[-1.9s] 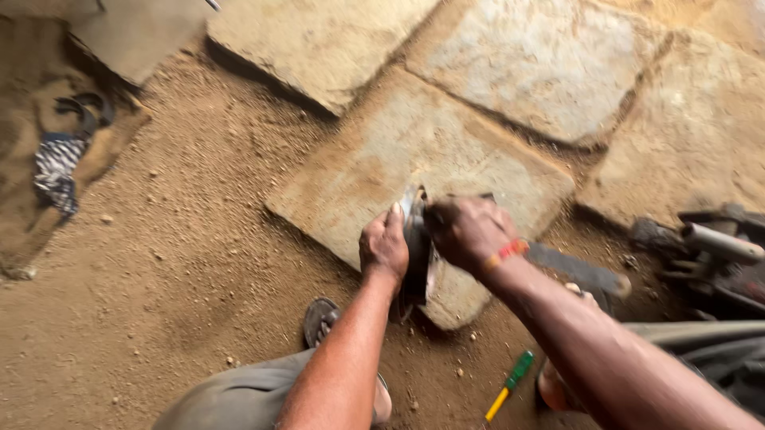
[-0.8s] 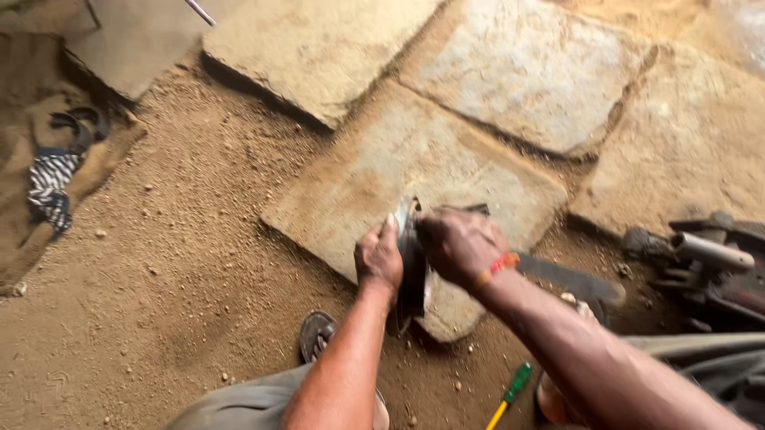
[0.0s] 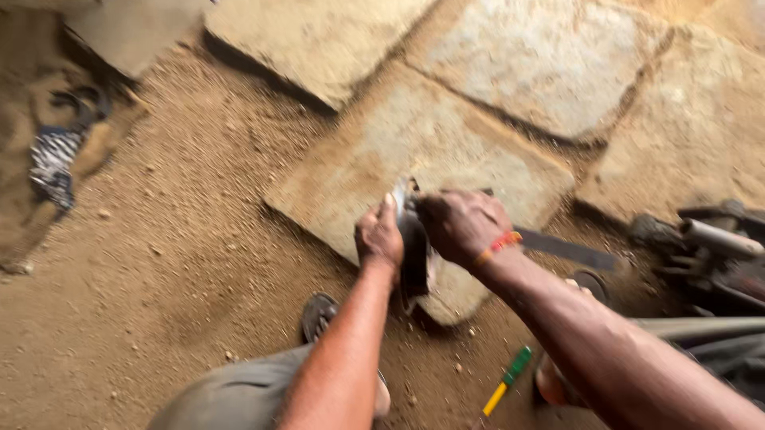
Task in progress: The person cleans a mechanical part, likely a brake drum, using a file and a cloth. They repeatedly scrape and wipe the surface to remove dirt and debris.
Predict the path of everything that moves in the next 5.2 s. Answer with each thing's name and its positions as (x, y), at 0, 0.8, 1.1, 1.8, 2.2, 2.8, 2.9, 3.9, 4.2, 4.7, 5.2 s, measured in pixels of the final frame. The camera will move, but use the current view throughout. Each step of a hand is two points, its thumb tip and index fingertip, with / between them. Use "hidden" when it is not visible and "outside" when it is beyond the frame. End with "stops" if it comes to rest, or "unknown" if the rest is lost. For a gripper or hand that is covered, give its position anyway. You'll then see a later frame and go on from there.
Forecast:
round metal drum brake assembly: (414, 248) (413, 250) (414, 250) (408, 252) (408, 251) (407, 248) (404, 245) (434, 259) (428, 274) (431, 240) (430, 237)
long flat steel blade: (534, 241) (532, 245) (530, 246) (528, 231) (525, 232) (520, 242) (519, 235) (550, 264) (539, 274) (549, 251) (551, 260)
left hand: (386, 202)/(397, 216) (385, 196)/(400, 204) (386, 198)/(397, 202) (377, 198)/(386, 210) (373, 194)/(387, 203) (375, 193)/(389, 203) (372, 191)/(383, 199) (408, 228)/(409, 220) (412, 216)/(413, 235) (416, 213)/(422, 219) (412, 187)/(419, 206)
right hand: (423, 210)/(415, 207) (415, 225)/(418, 228) (412, 226)/(410, 221) (418, 210)/(407, 208) (407, 213)/(403, 208) (406, 223)/(397, 209) (407, 228)/(403, 216) (442, 224)/(445, 223) (433, 237)/(432, 229) (445, 208)/(442, 199) (440, 206)/(444, 199)

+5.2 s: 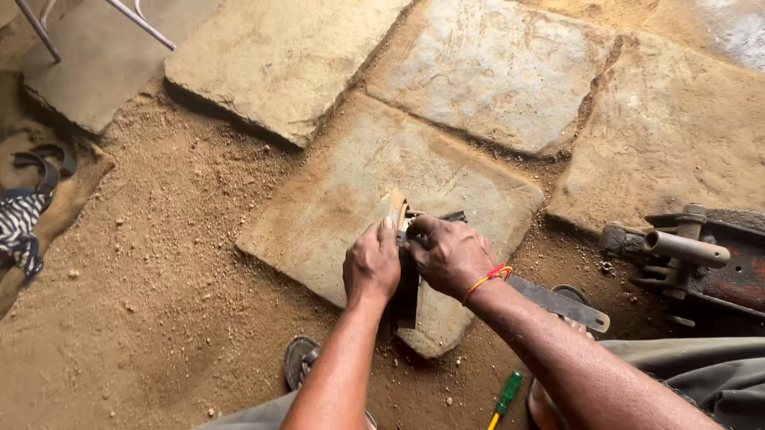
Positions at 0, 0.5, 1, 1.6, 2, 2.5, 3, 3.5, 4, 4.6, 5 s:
long flat steel blade: (526, 289) (529, 271) (524, 258) (520, 256) (512, 264) (520, 274) (520, 282) (511, 288) (505, 270) (516, 250) (519, 261)
left hand: (383, 221)/(394, 238) (383, 227)/(399, 234) (383, 225)/(401, 242) (378, 224)/(392, 231) (370, 222)/(376, 233) (375, 220)/(388, 228) (377, 224)/(385, 254) (362, 217)/(373, 237) (361, 229)/(371, 234) (374, 239)/(391, 259) (372, 237)/(385, 241)
right hand: (409, 242)/(415, 232) (414, 230)/(420, 220) (409, 220)/(412, 216) (403, 221)/(409, 222) (407, 239)/(402, 232) (393, 248)/(395, 244) (395, 246)/(390, 239) (388, 266)/(384, 254) (391, 250)/(387, 237) (405, 221)/(414, 226) (410, 237)/(407, 231)

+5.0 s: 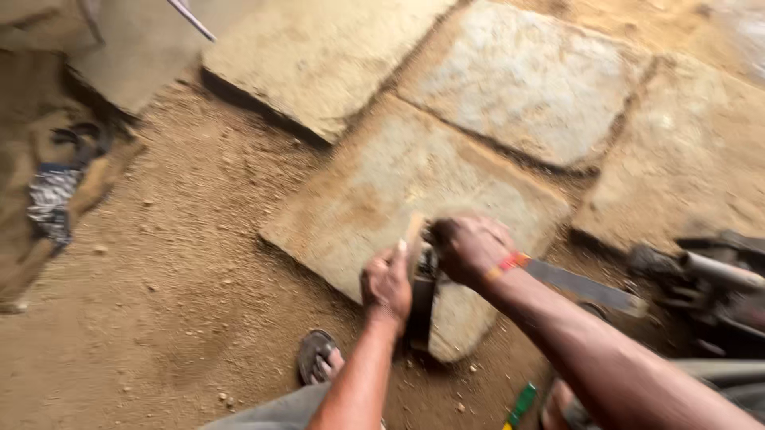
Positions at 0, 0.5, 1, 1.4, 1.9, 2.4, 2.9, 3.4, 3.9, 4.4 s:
round metal drum brake assembly: (421, 284) (420, 284) (418, 286) (418, 281) (427, 289) (433, 290) (435, 288) (438, 281) (431, 286) (432, 285)
long flat steel blade: (544, 272) (534, 277) (540, 280) (536, 272) (553, 300) (473, 246) (451, 239) (447, 233) (558, 277) (549, 270)
left hand: (401, 238)/(410, 244) (396, 233)/(412, 251) (393, 233)/(407, 240) (389, 242)/(405, 261) (402, 252)/(410, 263) (409, 255)/(411, 274) (419, 253)/(417, 254) (425, 253)/(425, 261) (412, 243)/(416, 259) (413, 240)/(419, 258)
right hand: (436, 241)/(433, 235) (425, 243)/(435, 250) (419, 262)/(420, 252) (423, 239)/(426, 238) (433, 255)/(436, 242) (473, 239)/(463, 236) (458, 242)/(460, 234) (448, 232)/(455, 237) (437, 233)/(439, 233) (433, 228)/(439, 225)

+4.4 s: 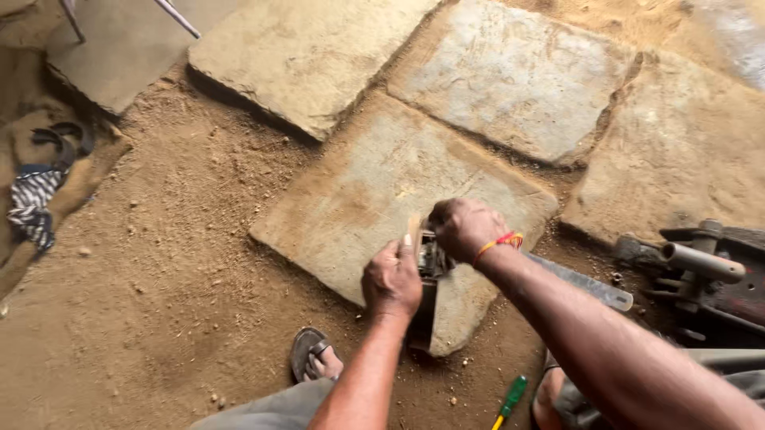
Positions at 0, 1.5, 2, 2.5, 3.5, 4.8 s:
long flat steel blade: (541, 264) (534, 288) (535, 304) (528, 287) (577, 310) (536, 259)
left hand: (406, 236)/(412, 253) (389, 229)/(404, 256) (389, 227)/(393, 236) (383, 228)/(396, 242) (378, 229)/(395, 255) (393, 229)/(402, 243)
right hand: (426, 223)/(432, 221) (420, 243)/(418, 241) (415, 265)/(410, 253) (412, 240)/(411, 243) (435, 255)/(433, 235) (421, 229)/(420, 226)

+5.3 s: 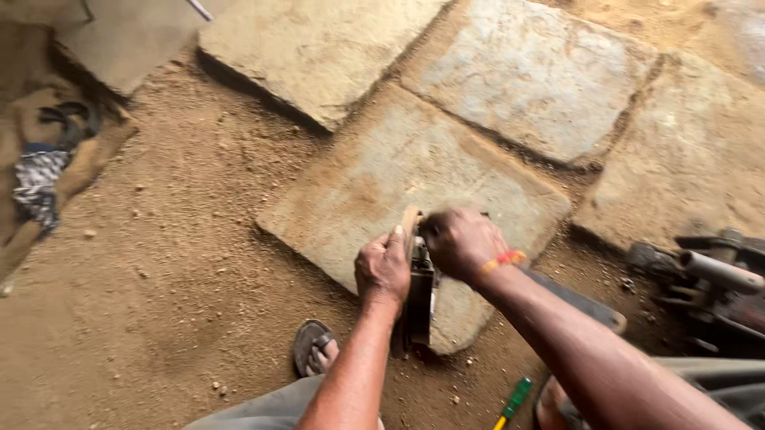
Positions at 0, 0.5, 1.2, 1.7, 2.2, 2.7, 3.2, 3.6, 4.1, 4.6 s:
long flat steel blade: (538, 279) (534, 273) (528, 234) (542, 223) (546, 232) (548, 236) (549, 240) (549, 244) (543, 243) (535, 229)
left hand: (397, 225)/(404, 236) (391, 224)/(404, 248) (390, 219)/(401, 250) (387, 223)/(399, 256) (388, 222)/(388, 264) (390, 226)/(401, 247) (392, 232)/(394, 266) (394, 227)/(392, 250) (391, 229)/(392, 246) (390, 223)/(398, 257)
right hand: (425, 234)/(420, 230) (423, 231)/(411, 225) (420, 250)/(416, 245) (425, 221)/(432, 223) (429, 223)/(437, 222) (429, 222)/(435, 221) (436, 222)/(439, 227) (440, 219)/(439, 221) (437, 227)/(441, 226) (427, 238)/(430, 242)

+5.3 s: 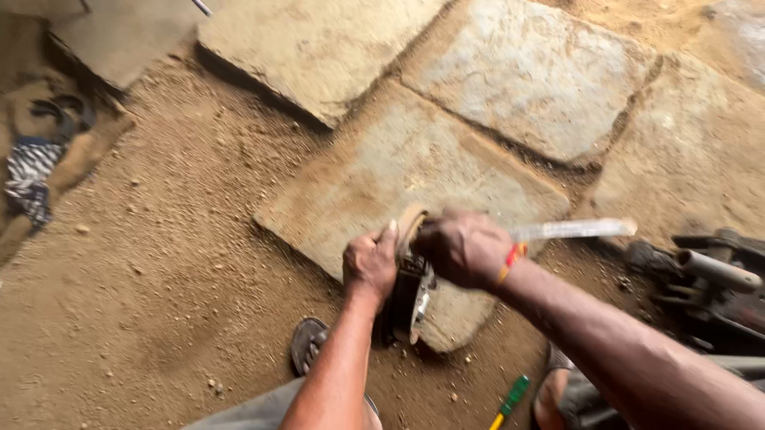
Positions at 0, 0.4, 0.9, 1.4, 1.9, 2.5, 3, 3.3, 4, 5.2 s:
round metal drum brake assembly: (409, 277) (409, 277) (410, 278) (412, 282) (434, 281) (434, 268) (428, 269) (432, 278) (437, 282) (421, 274)
long flat steel blade: (534, 232) (532, 241) (527, 238) (697, 267) (534, 296) (531, 342) (517, 351) (685, 295) (721, 288) (505, 251)
left hand: (390, 223)/(400, 244) (393, 221)/(399, 247) (391, 224)/(392, 250) (387, 222)/(393, 236) (408, 228)/(418, 246) (410, 215)/(418, 238) (405, 219)/(415, 246) (432, 236)/(416, 236) (431, 256)/(431, 260) (389, 232)/(396, 227)
right hand: (428, 252)/(425, 256) (426, 250)/(426, 255) (420, 250)/(422, 250) (520, 301)/(498, 281) (568, 317)/(539, 285) (572, 355)/(543, 322) (575, 358)/(530, 327) (545, 362)/(523, 330) (557, 365)/(545, 337) (515, 259)/(509, 248)

